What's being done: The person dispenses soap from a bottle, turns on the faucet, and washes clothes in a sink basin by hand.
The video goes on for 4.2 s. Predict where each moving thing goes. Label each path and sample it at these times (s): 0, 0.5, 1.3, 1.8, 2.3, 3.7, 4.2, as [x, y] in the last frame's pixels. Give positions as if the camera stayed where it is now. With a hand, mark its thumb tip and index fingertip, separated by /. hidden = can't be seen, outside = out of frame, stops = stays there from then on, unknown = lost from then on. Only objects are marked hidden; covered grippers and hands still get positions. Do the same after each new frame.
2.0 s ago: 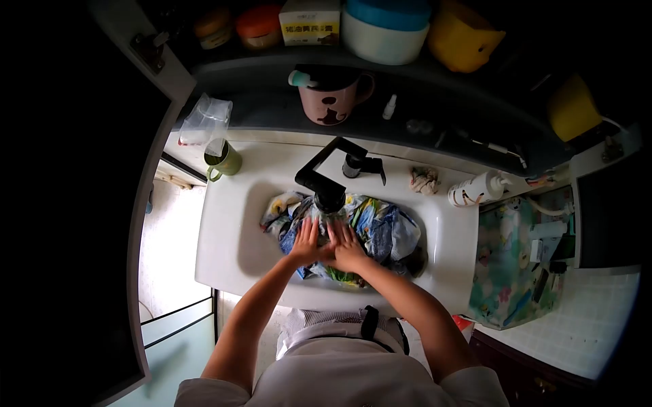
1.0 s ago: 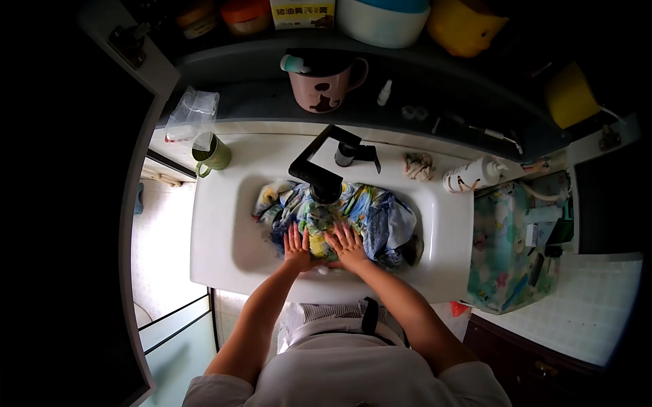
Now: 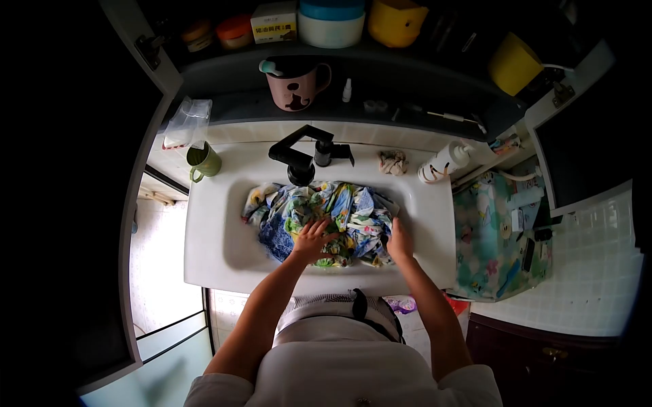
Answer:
bundle of wet patterned clothes: [324, 223] [326, 227] [350, 222] [336, 220] [330, 222] stops
left hand: [330, 256]/[337, 233] [352, 244]/[329, 212] [305, 227]/[305, 204] [330, 258]/[328, 199] [321, 251]/[317, 206] [322, 220]/[313, 201] [323, 221]/[311, 198]
right hand: [388, 236]/[395, 218] [395, 224]/[375, 209] [398, 223]/[393, 205] [329, 230]/[335, 200] [322, 223]/[327, 202] [329, 224]/[337, 203] [325, 223]/[333, 201]

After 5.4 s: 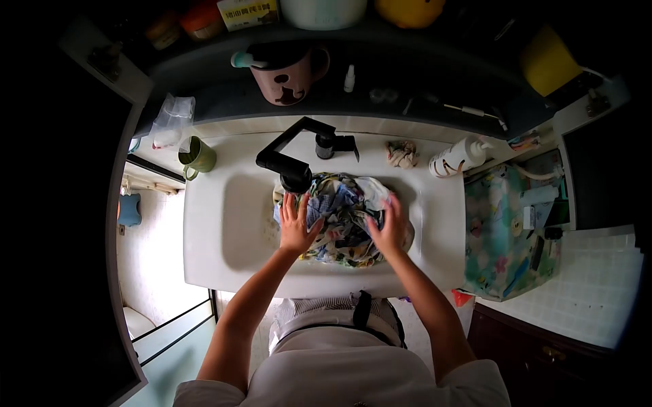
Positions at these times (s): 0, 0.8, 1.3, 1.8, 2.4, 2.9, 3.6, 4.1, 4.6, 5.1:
bundle of wet patterned clothes: [336, 219] [334, 219] [329, 226] [332, 225] [335, 221] [334, 218] [331, 223] [331, 223] [332, 229] [324, 230]
left hand: [322, 221]/[307, 193] [337, 260]/[320, 221] [305, 263]/[301, 234] [339, 232]/[348, 215] [330, 237]/[339, 217] [338, 231]/[345, 208] [317, 206]/[295, 191] [318, 200]/[315, 197] [309, 246]/[304, 240] [284, 248]/[276, 219]
right hand: [369, 216]/[383, 200] [367, 225]/[374, 222] [348, 271]/[349, 272] [343, 271]/[346, 269] [344, 229]/[365, 215] [349, 217]/[365, 204] [342, 206]/[362, 187] [362, 202]/[362, 198] [368, 234]/[366, 226] [362, 234]/[363, 231]

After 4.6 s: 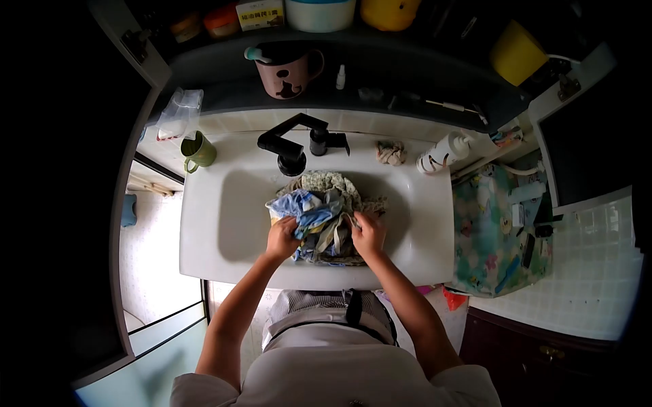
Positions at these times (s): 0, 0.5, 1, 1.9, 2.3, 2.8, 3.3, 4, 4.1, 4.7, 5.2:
left hand: [302, 235]/[297, 228] [278, 236]/[271, 209] [320, 217]/[314, 198] [321, 236]/[310, 202] [321, 233]/[311, 200] [321, 241]/[309, 206] [321, 235]/[309, 203] [314, 241]/[294, 210] [314, 242]/[293, 211] [326, 256]/[295, 213] [318, 243]/[294, 207]
right hand: [358, 222]/[356, 214] [352, 222]/[353, 220] [331, 226]/[338, 201] [333, 242]/[338, 206] [342, 230]/[338, 201] [319, 236]/[336, 193] [318, 228]/[340, 191] [328, 249]/[343, 208] [328, 249]/[343, 209] [359, 245]/[353, 220] [351, 227]/[362, 206]

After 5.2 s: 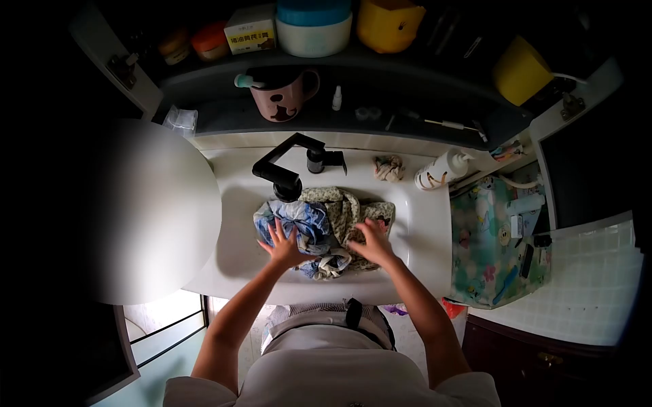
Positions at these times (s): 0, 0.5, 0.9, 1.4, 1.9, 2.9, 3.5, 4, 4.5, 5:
bundle of wet patterned clothes: [324, 229] [324, 232] [323, 233] [324, 232] [321, 246] [323, 239] [321, 229] stops
left hand: [316, 261]/[291, 225] [311, 221]/[305, 189] [311, 220]/[310, 195] [303, 209]/[300, 202] [294, 264]/[294, 260] [315, 275]/[313, 226] [320, 257]/[315, 214] [308, 215]/[299, 196] [289, 262]/[285, 253] [308, 269]/[310, 220]
right hand: [349, 245]/[359, 224] [337, 225]/[360, 208] [347, 212]/[359, 210] [352, 202]/[357, 199] [355, 269]/[361, 265] [322, 278]/[333, 228] [322, 257]/[332, 217] [330, 216]/[343, 203] [333, 255]/[336, 249] [327, 263]/[335, 211]

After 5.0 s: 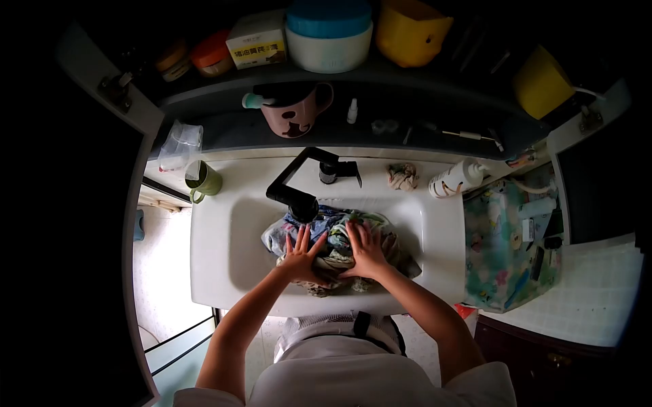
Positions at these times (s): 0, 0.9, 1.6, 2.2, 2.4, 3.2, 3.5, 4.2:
left hand: [323, 283]/[324, 233] [320, 272]/[320, 221] [321, 264]/[320, 216] [318, 269]/[297, 227] [321, 272]/[297, 225] [324, 270]/[310, 238] [326, 290]/[309, 248] [333, 279]/[309, 238]
right hand: [342, 276]/[350, 224] [331, 271]/[334, 223] [328, 264]/[331, 217] [352, 255]/[354, 218] [351, 262]/[358, 224] [361, 262]/[376, 223] [355, 279]/[373, 237] [344, 274]/[359, 231]

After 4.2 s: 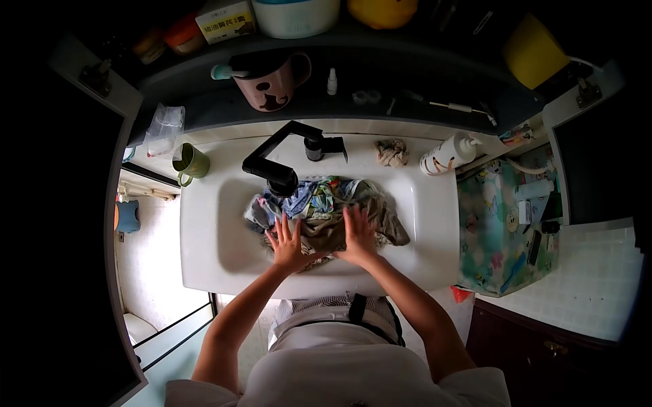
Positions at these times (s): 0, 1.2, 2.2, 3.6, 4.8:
bundle of wet patterned clothes: [324, 218] [323, 219] [324, 224] [321, 239] [311, 231]
left hand: [321, 258]/[295, 216] [312, 263]/[305, 213] [309, 228]/[293, 186] [302, 288]/[298, 280] [290, 250]/[288, 251]
right hand: [333, 253]/[347, 209] [339, 253]/[344, 212] [310, 199]/[341, 192] [346, 297]/[337, 293] [332, 266]/[336, 264]

